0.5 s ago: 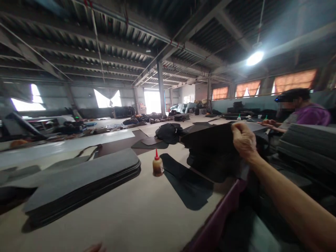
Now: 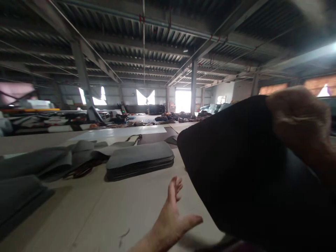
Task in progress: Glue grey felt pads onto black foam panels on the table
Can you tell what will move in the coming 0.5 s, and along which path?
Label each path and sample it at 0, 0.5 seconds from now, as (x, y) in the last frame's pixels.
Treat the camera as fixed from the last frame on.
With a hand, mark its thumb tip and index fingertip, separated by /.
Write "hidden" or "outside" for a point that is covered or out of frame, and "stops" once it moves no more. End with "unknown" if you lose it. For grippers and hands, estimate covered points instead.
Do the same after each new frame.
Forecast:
black foam panel: (249, 172) (193, 188)
left hand: (200, 216)/(176, 177) (162, 200)/(172, 189)

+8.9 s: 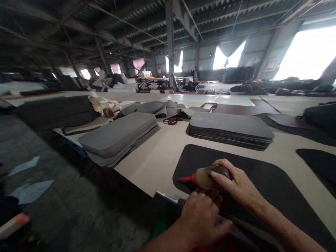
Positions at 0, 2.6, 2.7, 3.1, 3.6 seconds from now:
glue bottle with red nozzle: (208, 177) hidden (203, 171) stops

